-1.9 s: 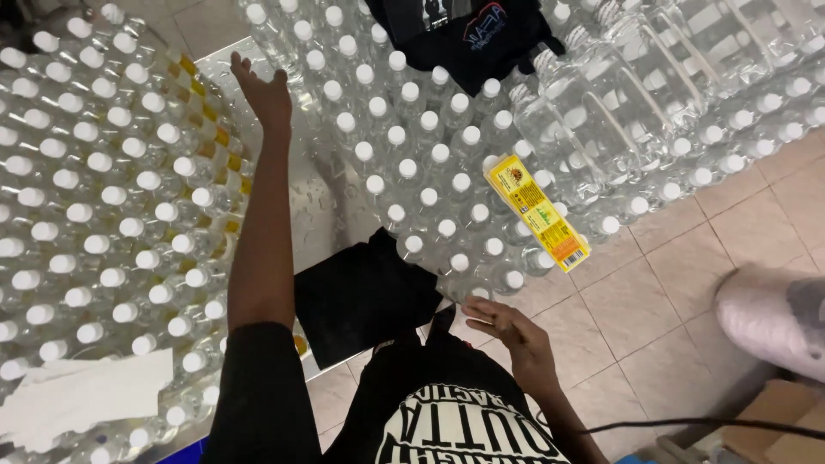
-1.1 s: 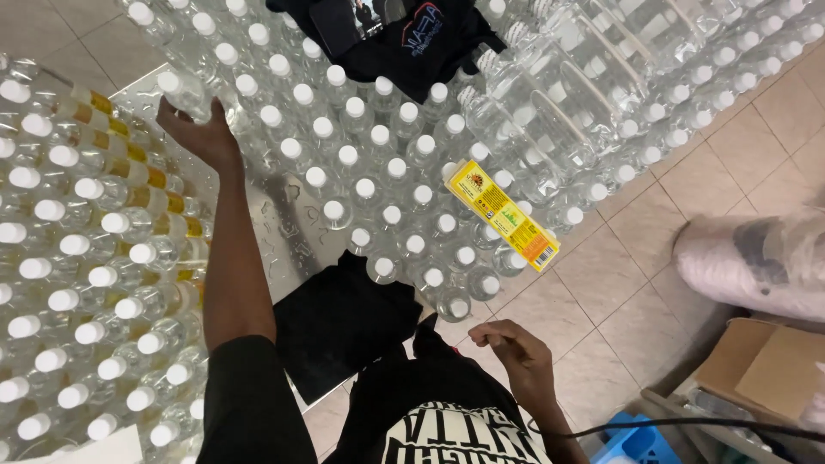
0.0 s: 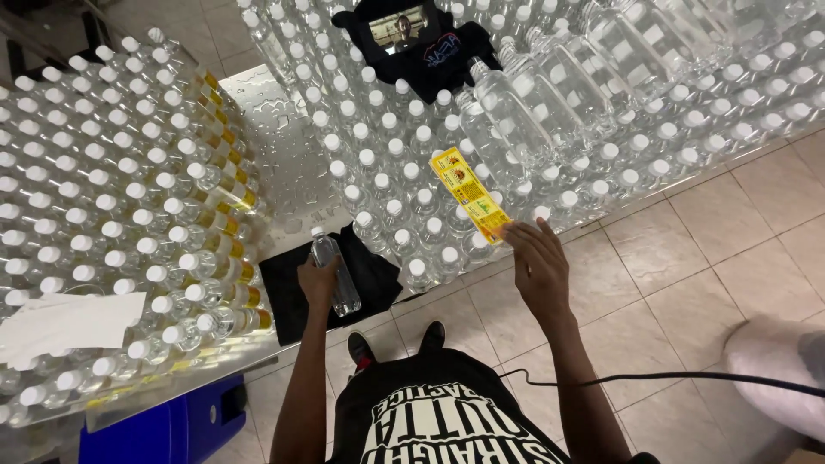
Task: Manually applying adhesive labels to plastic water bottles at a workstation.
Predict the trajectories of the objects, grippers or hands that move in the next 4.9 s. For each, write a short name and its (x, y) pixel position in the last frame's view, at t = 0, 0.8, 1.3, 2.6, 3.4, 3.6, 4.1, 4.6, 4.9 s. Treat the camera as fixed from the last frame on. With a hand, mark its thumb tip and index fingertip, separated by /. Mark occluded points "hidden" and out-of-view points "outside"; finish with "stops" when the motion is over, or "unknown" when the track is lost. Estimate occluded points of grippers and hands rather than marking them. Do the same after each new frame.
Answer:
clear water bottle with white cap: (335, 271) (319, 266) stops
yellow adhesive label: (472, 196) (381, 298) (360, 283) (348, 294) (331, 293) (342, 308) (334, 269) (279, 271) (298, 288)
white backing paper strip: hidden hidden hidden hidden hidden (309, 309) (119, 303) (76, 317) (76, 317)
left hand: (338, 256)/(329, 260) (354, 288)/(358, 273) (330, 282)/(332, 268) (319, 277)/(312, 252) (307, 296)/(328, 276) (288, 290)/(314, 285) (34, 315)/(54, 310) (175, 300)/(200, 285) (280, 284)/(288, 278)
right hand: (513, 242)/(499, 234) (359, 288)/(364, 255) (326, 292)/(336, 260) (359, 283)/(364, 265) (320, 299)/(320, 293) (315, 305)/(311, 297) (365, 276)/(369, 269) (305, 302)/(294, 310) (318, 309)/(308, 316)

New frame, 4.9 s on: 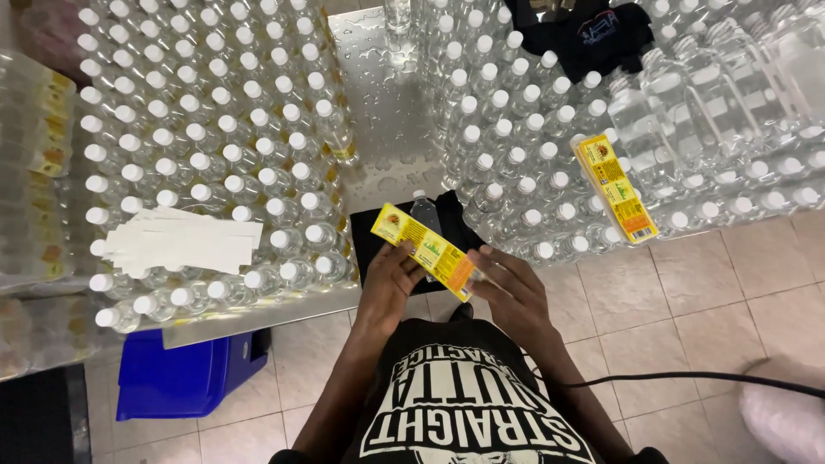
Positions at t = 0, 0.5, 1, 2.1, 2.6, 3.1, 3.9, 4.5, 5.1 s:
yellow adhesive label: (425, 250) (440, 239) (442, 248) (435, 253) (435, 254) (434, 255) (434, 256) (427, 249) (433, 247)
left hand: (409, 243)/(412, 239) (426, 243)/(422, 244) (431, 250)/(425, 256) (426, 253)/(418, 264) (426, 256)/(418, 264) (425, 256)/(418, 265) (426, 259)/(419, 264) (416, 254)/(408, 253) (388, 207)/(365, 199)
right hand: (477, 278)/(466, 282) (467, 273)/(463, 256) (459, 250)/(461, 247) (447, 254)/(452, 250) (448, 257)/(452, 252) (448, 258)/(451, 253) (444, 261)/(449, 257) (433, 250)/(442, 243) (443, 262)/(478, 217)

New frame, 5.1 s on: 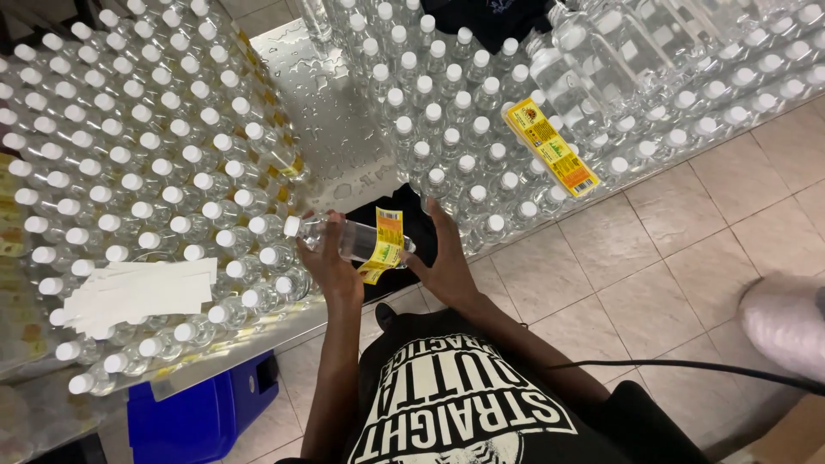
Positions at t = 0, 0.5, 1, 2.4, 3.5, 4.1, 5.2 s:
clear water bottle with white cap: (353, 240) (362, 241) (370, 251) (429, 244) (369, 241) (293, 178) (283, 169)
yellow adhesive label: (385, 246) (394, 263) (410, 271) (410, 260) (378, 272) hidden (301, 185)
left hand: (331, 217)/(309, 214) (365, 220)/(331, 208) (368, 231)/(334, 209) (436, 275)/(405, 237) (395, 283)/(375, 256) (383, 312)/(370, 291) (407, 241)/(361, 202)
right hand: (396, 259)/(422, 207) (378, 270)/(387, 214) (415, 256)/(396, 229) (398, 273)/(428, 221) (357, 266)/(368, 217) (284, 196)/(294, 156) (398, 221)/(369, 219)

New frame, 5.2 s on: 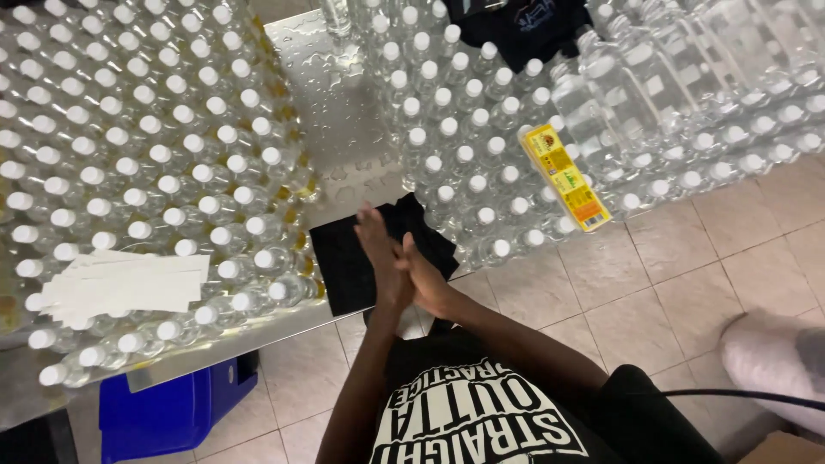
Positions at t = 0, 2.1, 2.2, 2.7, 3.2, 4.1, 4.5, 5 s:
clear water bottle with white cap: (336, 17) hidden (303, 30) (365, 188) (389, 245) stops
yellow adhesive label: (567, 178) (567, 178) (567, 178) (567, 178) (560, 181) (453, 295) (428, 262) (432, 271)
left hand: (410, 259)/(366, 212) (333, 14)/(289, 8) (325, 28)/(281, 27) (374, 184)/(344, 178) (400, 226)/(379, 226) (401, 247)/(427, 243) (404, 254)/(406, 240) (415, 263)/(416, 253)
right hand: (404, 238)/(373, 231) (575, 243)/(572, 213) (564, 243)/(559, 211) (573, 245)/(576, 204) (586, 239)/(575, 207) (474, 261)/(500, 207) (426, 257)/(434, 230) (420, 273)/(420, 248)

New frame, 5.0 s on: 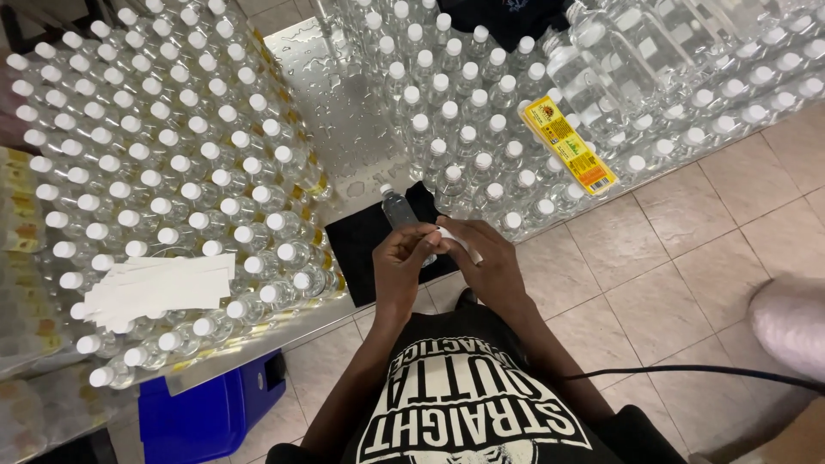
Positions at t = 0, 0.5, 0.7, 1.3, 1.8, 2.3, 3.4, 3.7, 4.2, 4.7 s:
yellow adhesive label: (454, 242) (478, 217) (456, 237) (448, 240) (437, 246) (410, 237) (448, 220) (431, 227) (394, 253) (413, 243)
white backing paper strip: hidden (443, 224) (421, 219) (426, 244) (438, 253) (296, 243) (173, 288) (159, 285) stops
left hand: (437, 233)/(437, 226) (419, 230)/(418, 228) (394, 218)/(393, 215) (433, 227)/(426, 206) (432, 238)/(450, 224) (238, 247)/(245, 232) (98, 309)/(94, 304) (116, 306)/(94, 308) (367, 249)/(373, 240) (398, 243)/(393, 246)
right hand: (443, 242)/(440, 219) (498, 212)/(497, 213) (482, 255)/(485, 253) (470, 232)/(470, 225) (445, 245)/(442, 239) (462, 239)/(458, 234) (479, 221)/(474, 216) (450, 236)/(452, 233) (435, 267)/(429, 267) (441, 247)/(431, 247)

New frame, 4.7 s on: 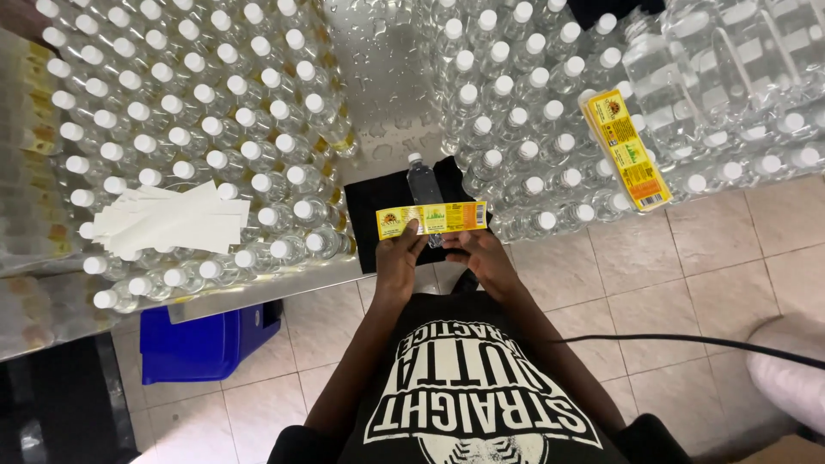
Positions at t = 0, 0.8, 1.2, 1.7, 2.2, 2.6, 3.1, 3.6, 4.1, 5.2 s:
clear water bottle with white cap: (427, 196) (427, 196) (427, 196) (427, 196) (427, 196) (428, 201) (399, 219) (395, 219) (404, 228) (420, 229)
yellow adhesive label: (432, 219) (435, 220) (434, 220) (434, 221) (436, 222) (430, 218) (438, 227) (431, 247) (438, 254) (419, 253)
left hand: (417, 220)/(412, 220) (419, 222)/(413, 228) (419, 224)/(412, 229) (418, 224)/(411, 230) (428, 224)/(417, 230) (424, 222)/(414, 225) (382, 187)/(364, 171) (410, 198)/(372, 180) (426, 222)/(391, 187) (446, 266)/(430, 230)
right hand: (461, 230)/(450, 228) (451, 220)/(453, 221) (451, 221)/(453, 223) (450, 221)/(452, 222) (447, 225)/(451, 228) (435, 221)/(449, 213) (434, 260)/(442, 216) (410, 251)/(433, 198) (450, 256)/(454, 214) (418, 258)/(425, 212)

